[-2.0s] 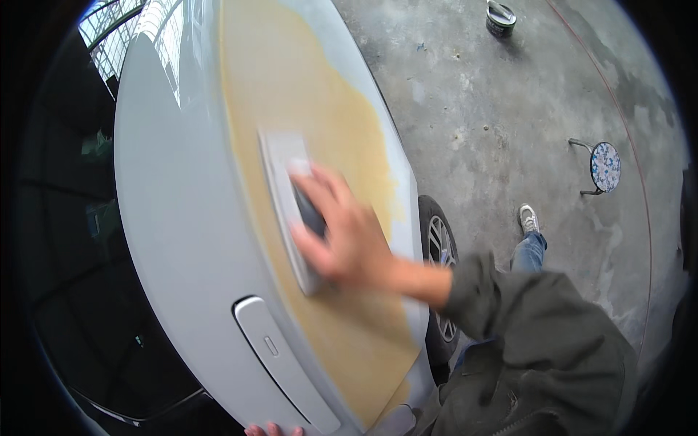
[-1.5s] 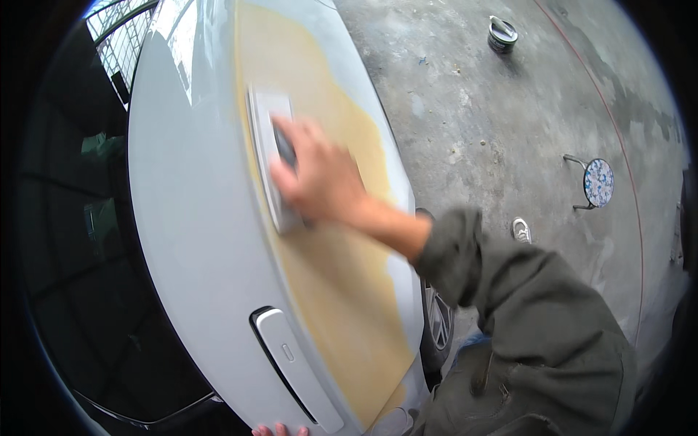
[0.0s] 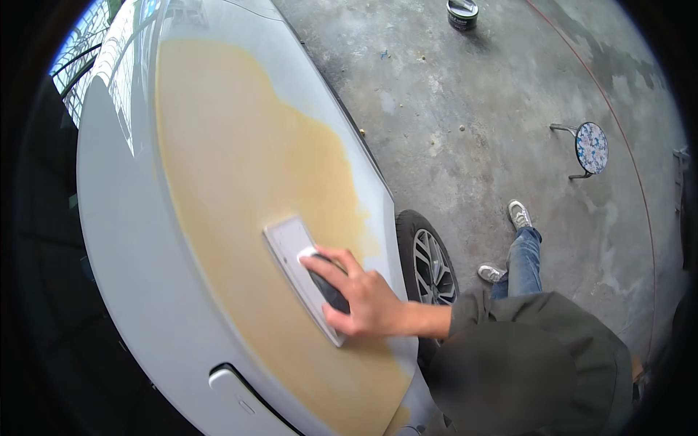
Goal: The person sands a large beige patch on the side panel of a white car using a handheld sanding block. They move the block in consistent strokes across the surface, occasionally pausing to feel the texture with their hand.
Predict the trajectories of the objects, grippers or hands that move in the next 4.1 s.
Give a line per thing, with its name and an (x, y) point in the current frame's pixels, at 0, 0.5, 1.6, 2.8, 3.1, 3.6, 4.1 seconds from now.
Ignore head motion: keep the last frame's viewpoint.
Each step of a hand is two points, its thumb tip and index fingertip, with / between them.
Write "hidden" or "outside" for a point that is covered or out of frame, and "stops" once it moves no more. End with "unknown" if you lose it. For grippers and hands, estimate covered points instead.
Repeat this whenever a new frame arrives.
white sanding block with black handle: (310, 278) (305, 283) (277, 288) (489, 334) (514, 323) (526, 386) (520, 427)
left hand: outside outside outside (325, 314)/(293, 287) (366, 340)/(332, 315) (467, 395)/(452, 381) (491, 431)/outside
right hand: (320, 287)/(303, 236) (319, 296)/(296, 249) (298, 313)/(267, 263) (499, 332)/(474, 304) (532, 320)/(505, 293) (552, 372)/(533, 388) (532, 423)/(507, 410)

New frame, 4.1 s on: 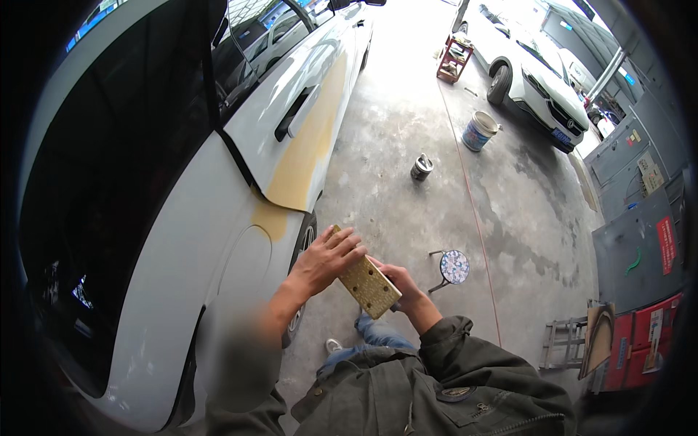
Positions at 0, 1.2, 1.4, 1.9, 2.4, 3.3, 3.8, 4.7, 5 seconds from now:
white sanding block with black handle: (364, 279) (299, 150) (283, 188) (276, 197) (297, 206) (287, 185) (282, 185) (290, 195) (280, 193)
left hand: (342, 260)/(363, 247) (252, 152)/(254, 133) (254, 148)/(256, 132) (251, 147)/(255, 129) (256, 143)/(261, 127) (253, 144)/(259, 128) (252, 145)/(258, 128) stops
right hand: (376, 268)/(354, 258) (294, 154)/(304, 142) (274, 199)/(289, 172) (274, 207)/(289, 183) (292, 214)/(307, 194) (271, 198)/(302, 185) (268, 198)/(298, 188) (279, 207)/(307, 196) (273, 208)/(302, 193)

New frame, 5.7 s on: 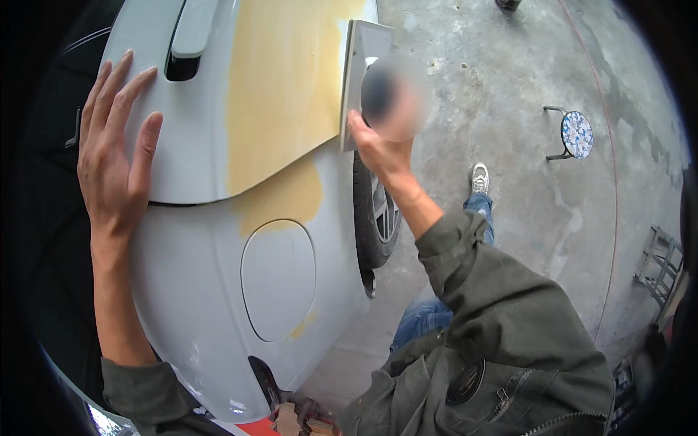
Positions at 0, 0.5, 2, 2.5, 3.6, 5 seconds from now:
white sanding block with black handle: (369, 87) (377, 85) (326, 54) (292, 47) (259, 122) (265, 25)
left hand: (152, 115)/(146, 75) (152, 107)/(149, 68) (164, 101)/(159, 57) (161, 104)/(158, 61) (157, 112)/(150, 74) (152, 124)/(142, 84)
right hand: (342, 119)/(377, 83) (361, 110)/(397, 76) (314, 65)/(340, 32) (278, 66)/(301, 19) (264, 138)/(268, 64) (269, 18)/outside

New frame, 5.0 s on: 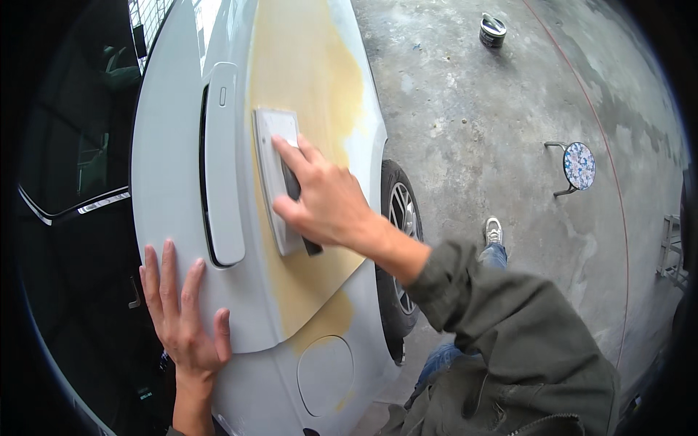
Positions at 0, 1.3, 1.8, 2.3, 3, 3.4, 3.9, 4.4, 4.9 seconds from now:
white sanding block with black handle: (284, 181) (294, 187) (302, 212) (316, 159) (297, 262) (416, 295) (461, 319) (454, 297) (391, 248)
left hand: (221, 303)/(194, 259) (223, 307)/(195, 265) (221, 302)/(196, 263) (219, 297)/(198, 257) (218, 298)/(201, 259) (276, 326)/(264, 304) (474, 336)/(443, 287) (445, 291)/(433, 298) (245, 333)/(240, 325)
right hand: (286, 177)/(289, 127) (297, 196)/(292, 141) (307, 232)/(301, 173) (308, 176)/(322, 135) (304, 283)/(302, 221) (432, 287)/(397, 273) (474, 273)/(445, 288) (475, 258)/(441, 262) (400, 231)/(403, 211)

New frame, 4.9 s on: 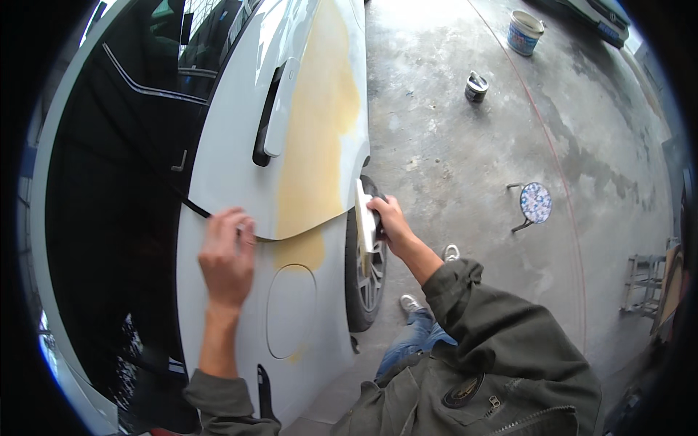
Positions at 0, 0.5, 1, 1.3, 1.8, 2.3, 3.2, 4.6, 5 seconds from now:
white sanding block with black handle: (368, 216) (348, 192) (344, 195) (352, 183) (358, 170) (339, 179) (313, 212) (354, 229) (336, 232)
left hand: (259, 218)/(255, 215) (251, 191)/(247, 159) (250, 187)/(245, 157) (252, 187)/(244, 158) (250, 193)/(241, 162) (243, 198)/(236, 166) (243, 187)/(244, 158) stops
right hand: (377, 199)/(380, 193) (344, 180)/(359, 163) (337, 182)/(351, 163) (348, 169)/(361, 153) (352, 157)/(364, 142) (335, 165)/(348, 147) (315, 196)/(334, 172) (345, 215)/(358, 195) (336, 214)/(347, 193)

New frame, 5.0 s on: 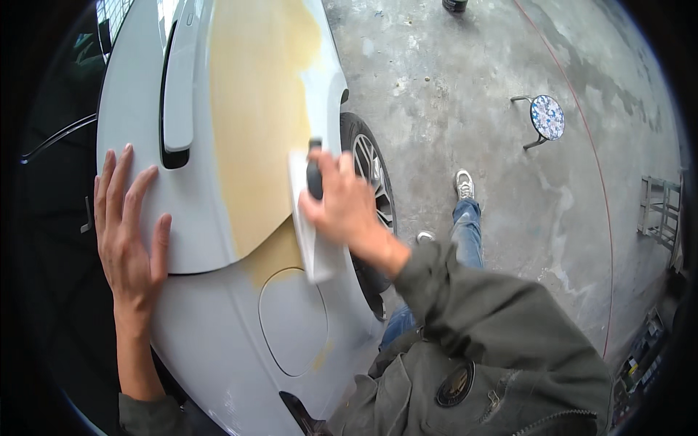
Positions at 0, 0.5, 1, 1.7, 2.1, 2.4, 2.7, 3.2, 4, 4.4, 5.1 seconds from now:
white sanding block with black handle: (315, 211) (317, 201) (325, 145) (304, 172) (278, 199) (316, 101) (298, 115) (270, 131) (325, 82) (429, 182) (461, 192)
left hand: (157, 211)/(148, 168) (154, 223)/(144, 179) (157, 226)/(144, 182) (159, 230)/(142, 187) (159, 232)/(143, 189) (162, 228)/(146, 183) (162, 236)/(145, 189) (160, 236)/(144, 192) (153, 241)/(139, 201) (307, 221)/(290, 184) (278, 102)/(260, 65)
right hand: (309, 187)/(316, 154) (311, 174)/(316, 144) (315, 124)/(323, 99) (295, 145)/(303, 113) (277, 166)/(287, 126) (305, 83)/(319, 62) (290, 91)/(305, 67) (262, 103)/(279, 73) (324, 64)/(344, 52) (434, 159)/(430, 159) (467, 173)/(461, 168)

